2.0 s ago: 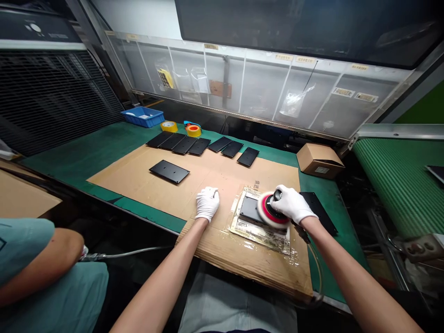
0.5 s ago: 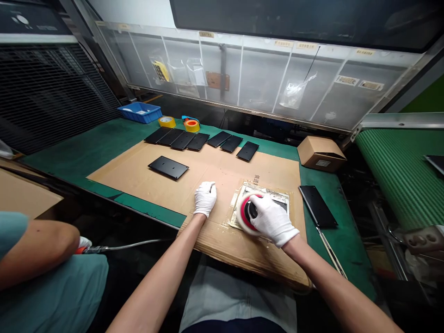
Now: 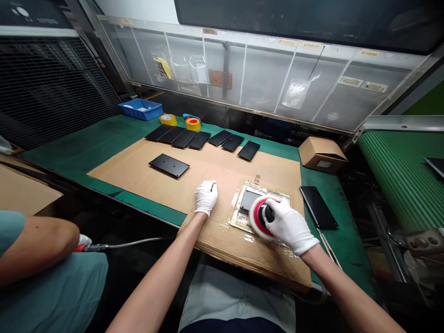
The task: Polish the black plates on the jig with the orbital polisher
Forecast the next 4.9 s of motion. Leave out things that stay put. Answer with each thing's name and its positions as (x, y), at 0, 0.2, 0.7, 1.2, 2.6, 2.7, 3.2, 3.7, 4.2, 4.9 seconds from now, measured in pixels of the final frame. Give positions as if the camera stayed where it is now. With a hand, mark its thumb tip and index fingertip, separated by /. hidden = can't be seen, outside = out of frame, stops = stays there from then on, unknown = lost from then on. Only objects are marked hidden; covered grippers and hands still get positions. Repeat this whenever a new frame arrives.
orbital polisher with red pad: (264, 217) (256, 212) (281, 210) (281, 202) (272, 198) (268, 196) (272, 197) (259, 205) (252, 213) (254, 214)
right hand: (269, 216)/(266, 205) (261, 212)/(257, 203) (280, 203)/(282, 195) (281, 196)/(283, 191) (271, 190)/(272, 184) (267, 190)/(268, 183) (271, 190)/(272, 184) (259, 196)/(261, 191) (255, 210)/(252, 202) (258, 216)/(254, 205)

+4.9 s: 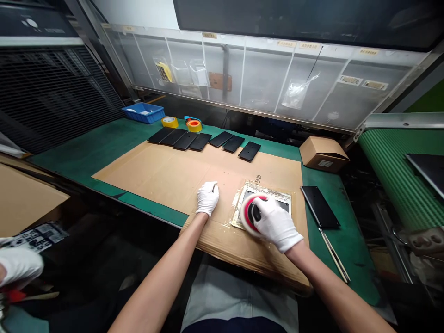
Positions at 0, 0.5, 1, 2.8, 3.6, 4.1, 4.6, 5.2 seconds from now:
orbital polisher with red pad: (255, 214) (280, 224) (257, 216) (290, 187) stops
black rectangular plate: (271, 203) (271, 203) (271, 203) (175, 166) (169, 181) stops
black rectangular plate: (429, 172) (429, 172) (429, 172) (438, 170) (275, 242) (267, 265) stops
slim metal trimming knife: (330, 250) (330, 250) (330, 250) (330, 250) (330, 250) (336, 249) (304, 264) (288, 268)
left hand: (215, 186)/(217, 183) (215, 186)/(217, 183) (214, 185)/(215, 182) (184, 178)/(172, 171) (290, 265)/(279, 238) (274, 284)/(276, 272) (289, 305)/(272, 256) (291, 312)/(269, 248)
right hand: (258, 215)/(254, 205) (283, 223)/(282, 214) (262, 217)/(257, 206) (406, 176)/outside (305, 263)/(295, 236) (336, 254)/(333, 250) (310, 286)/(300, 256) (303, 286)/(287, 258)

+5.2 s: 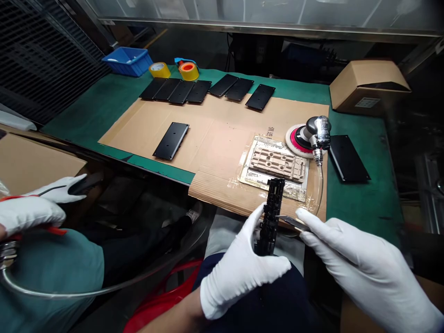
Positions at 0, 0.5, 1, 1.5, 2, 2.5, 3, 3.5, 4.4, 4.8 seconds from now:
orbital polisher with red pad: (308, 138) (308, 138) (308, 138) (308, 138) (308, 138) (299, 137) (299, 136) (289, 157) (257, 153) (264, 149)
black rectangular plate: (270, 222) (270, 224) (261, 258) (260, 265) (275, 189) (281, 157) (280, 157) (268, 162) stops
slim metal trimming knife: (297, 224) (288, 243) (367, 203) (353, 206) (376, 200) stops
left hand: (297, 267)/(276, 203) (300, 261)/(278, 202) (249, 245)/(299, 266) (253, 240)/(298, 248) (283, 207)/(271, 180) (273, 176)/(284, 159) (271, 179)/(285, 162) (253, 145)/(256, 142) (234, 143)/(235, 140) (233, 143)/(235, 139)
right hand: (313, 241)/(298, 214) (305, 257)/(287, 229) (362, 204)/(364, 198) (344, 203)/(351, 185) unknown

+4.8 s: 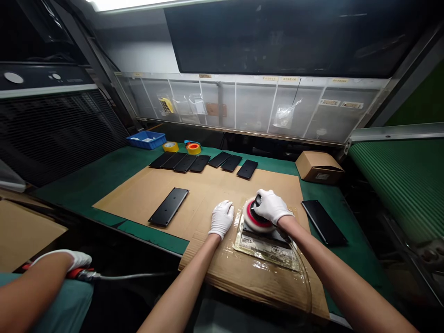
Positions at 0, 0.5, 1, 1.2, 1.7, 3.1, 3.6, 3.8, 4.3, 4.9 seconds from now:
orbital polisher with red pad: (258, 215) (255, 215) (252, 230) (258, 225) (264, 231) (277, 226) (258, 210) (279, 215) (282, 226) (285, 228)
right hand: (255, 206)/(257, 199) (254, 207)/(256, 205) (254, 215)/(257, 212) (260, 214)/(262, 211) (265, 219)/(269, 214) (276, 217)/(280, 213) (257, 202)/(257, 195) (279, 208)/(280, 203) (283, 217)/(286, 208) (285, 220)/(288, 211)

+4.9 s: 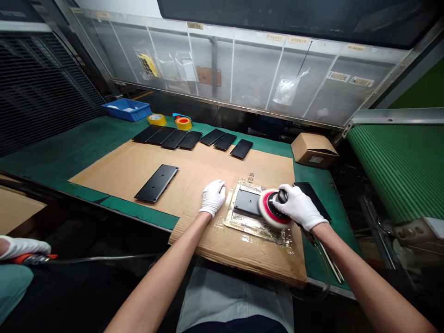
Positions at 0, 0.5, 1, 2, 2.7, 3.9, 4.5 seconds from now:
orbital polisher with red pad: (275, 207) (276, 207) (255, 207) (269, 222) (271, 217) (254, 211) (258, 210)
right hand: (275, 199)/(279, 191) (275, 199)/(278, 192) (254, 199)/(257, 195) (271, 217)/(272, 206) (271, 213)/(272, 202) (255, 206)/(257, 198) (258, 205)/(260, 196)

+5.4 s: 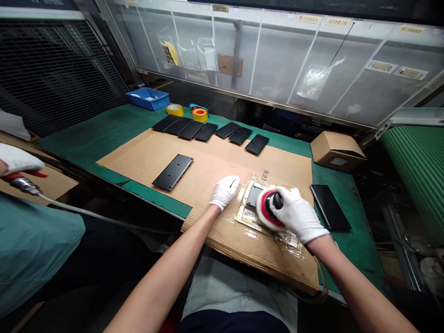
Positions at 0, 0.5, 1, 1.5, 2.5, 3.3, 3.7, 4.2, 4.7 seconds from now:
orbital polisher with red pad: (271, 207) (280, 210) (276, 209) (271, 209) (281, 212) (278, 191) (288, 195) (261, 186) (273, 204)
right hand: (272, 202)/(275, 193) (281, 203)/(284, 194) (276, 203)/(280, 194) (272, 204)/(275, 194) (280, 205)/(285, 196) (276, 184)/(279, 176) (287, 188)/(290, 180) (260, 180)/(262, 171) (274, 196)/(275, 192)

